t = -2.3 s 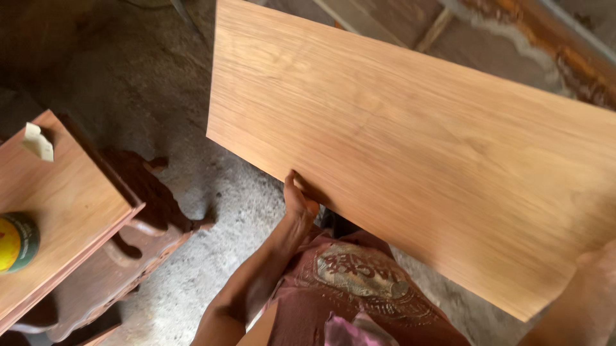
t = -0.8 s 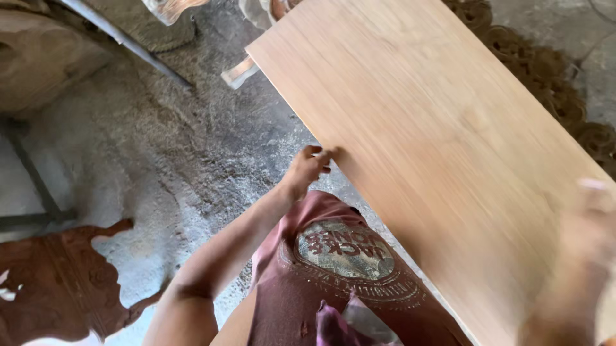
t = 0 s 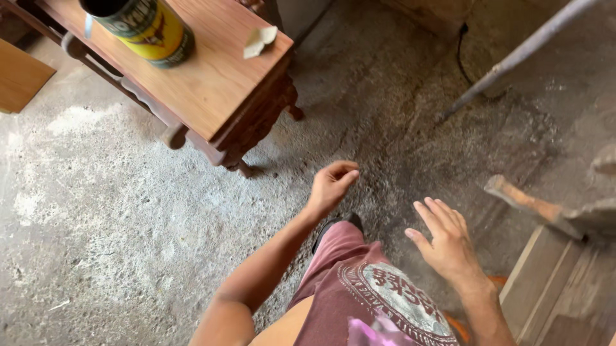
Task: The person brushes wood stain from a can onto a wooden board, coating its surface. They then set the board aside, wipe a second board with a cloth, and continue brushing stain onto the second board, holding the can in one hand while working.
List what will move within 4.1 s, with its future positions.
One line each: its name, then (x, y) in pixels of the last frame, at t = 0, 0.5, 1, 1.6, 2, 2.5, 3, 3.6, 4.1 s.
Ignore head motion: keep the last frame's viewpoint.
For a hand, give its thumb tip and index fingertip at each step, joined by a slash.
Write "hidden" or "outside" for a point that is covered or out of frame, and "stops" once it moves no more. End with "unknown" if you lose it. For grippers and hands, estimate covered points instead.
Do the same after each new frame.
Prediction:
blue cloth: hidden hidden outside outside outside outside outside (394, 47) (483, 48)
left hand: (358, 173)/(357, 167) (324, 89)/(325, 83) outside outside outside outside outside (395, 13)/outside (451, 85)/(503, 66)
right hand: (410, 230)/(420, 202) (419, 150)/(428, 123) (417, 37)/(420, 11) outside outside outside outside (379, 44)/(432, 16) (465, 138)/(437, 122)

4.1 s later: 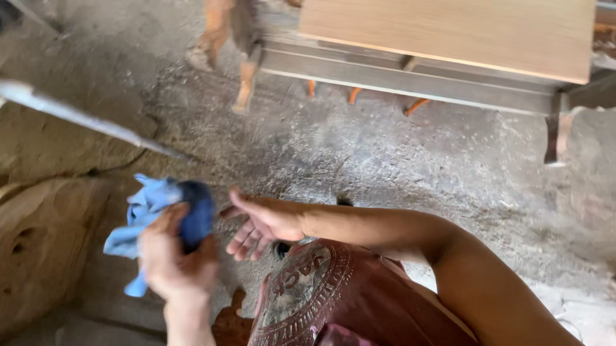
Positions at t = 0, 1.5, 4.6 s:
large light wooden board: (448, 29) (448, 29) outside
blue cloth: (164, 216) hidden outside
left hand: (207, 230)/(187, 208) (304, 88)/(297, 71) (391, 26)/(415, 4)
right hand: (242, 196)/(228, 210) (559, 102)/(585, 83) outside

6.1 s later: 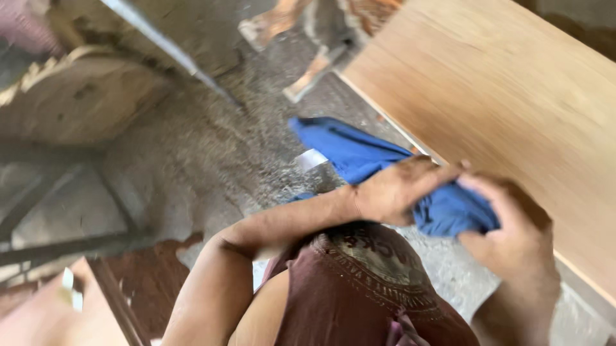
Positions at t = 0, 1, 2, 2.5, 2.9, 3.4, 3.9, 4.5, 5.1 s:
blue cloth: (419, 187) (48, 226) hidden hidden hidden hidden hidden hidden hidden
left hand: (424, 213)/(455, 162) (35, 226)/(2, 253) unknown
right hand: (461, 216)/(471, 177) (205, 136)/(199, 131) (247, 109)/(238, 101) (262, 96)/(264, 92) (344, 89)/(343, 78) (387, 3)/outside outside (513, 14)/(521, 15) (409, 18)/(421, 16)

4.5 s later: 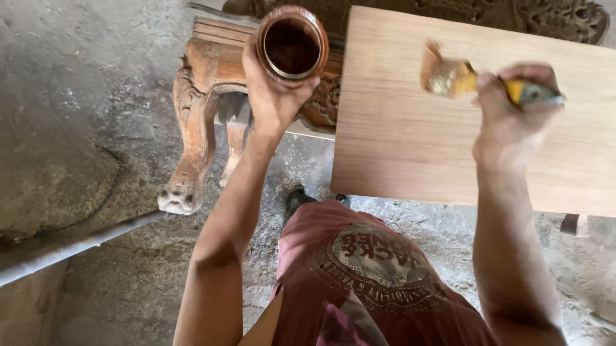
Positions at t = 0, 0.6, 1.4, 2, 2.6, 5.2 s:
orange can of wood stain: (289, 50) (343, 122) (353, 105) (295, 71) (302, 64) (300, 60)
paintbrush with yellow and black handle: (486, 85) (424, 158) (526, 133) (529, 99) (388, 21) (387, 47)
left hand: (317, 79)/(256, 35) (353, 142)/(315, 98) (362, 134)/(321, 80) (328, 104)/(269, 58) (333, 94)/(273, 50) (327, 95)/(273, 45)
right hand: (483, 77)/(499, 80) (416, 164)/(428, 154) (543, 132)/(528, 144) (520, 88)/(528, 90) (376, 37)/(380, 30) (400, 47)/(407, 48)

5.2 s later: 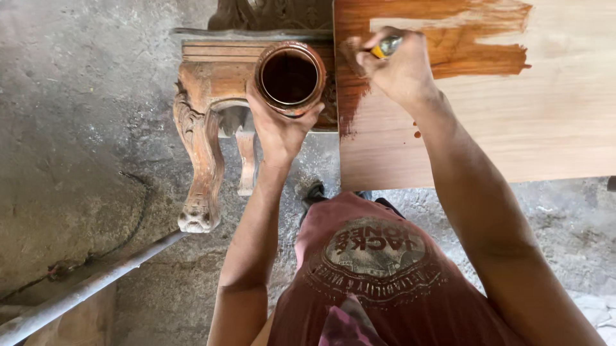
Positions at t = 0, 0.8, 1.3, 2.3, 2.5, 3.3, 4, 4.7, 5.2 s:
orange can of wood stain: (289, 80) (290, 79) (289, 81) (274, 167) (312, 204) (398, 224) (367, 186) (287, 217) (266, 222)
paintbrush with yellow and black handle: (375, 50) outside (429, 8) (378, 181) (446, 187) (444, 214) (504, 170) (489, 181) (399, 180)
left hand: (322, 108)/(259, 71) (323, 107)/(257, 71) (326, 108)/(260, 73) (314, 184)/(239, 164) (345, 217)/(274, 204) (407, 232)/(373, 216) (386, 209)/(339, 179) (327, 231)/(259, 215) (306, 234)/(236, 219)
right hand: (391, 43)/(398, 44) outside (398, 30)/(395, 21) (377, 176)/(371, 177) (433, 197)/(438, 189) (418, 220)/(427, 210) (523, 162)/(524, 160) (489, 181)/(481, 181) (395, 175)/(400, 176)

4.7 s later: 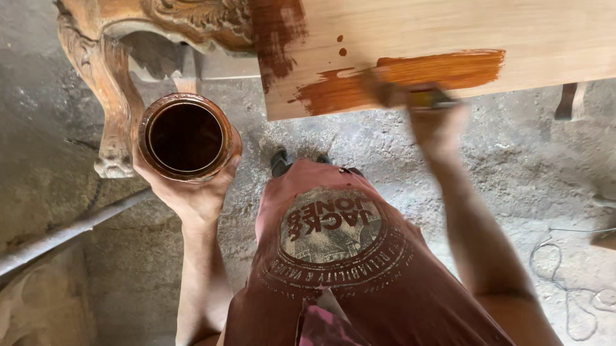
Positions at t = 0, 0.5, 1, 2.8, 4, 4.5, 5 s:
orange can of wood stain: (186, 138) (165, 147) (153, 158) (155, 148) (191, 123) (192, 126) (192, 115)
paintbrush with yellow and black handle: (412, 95) (319, 100) (303, 119) (445, 32) outside (425, 13) (462, 101)
left hand: (238, 155)/(149, 135) (217, 160)/(127, 143) (204, 173)/(118, 158) (206, 165)/(116, 145) (234, 149)/(145, 118) (234, 151)/(152, 118) (240, 148)/(155, 107)
right hand: (412, 95)/(404, 96) (315, 95)/(321, 96) (300, 114)/(294, 114) (428, 27)/(425, 30) outside outside (458, 96)/(451, 94)

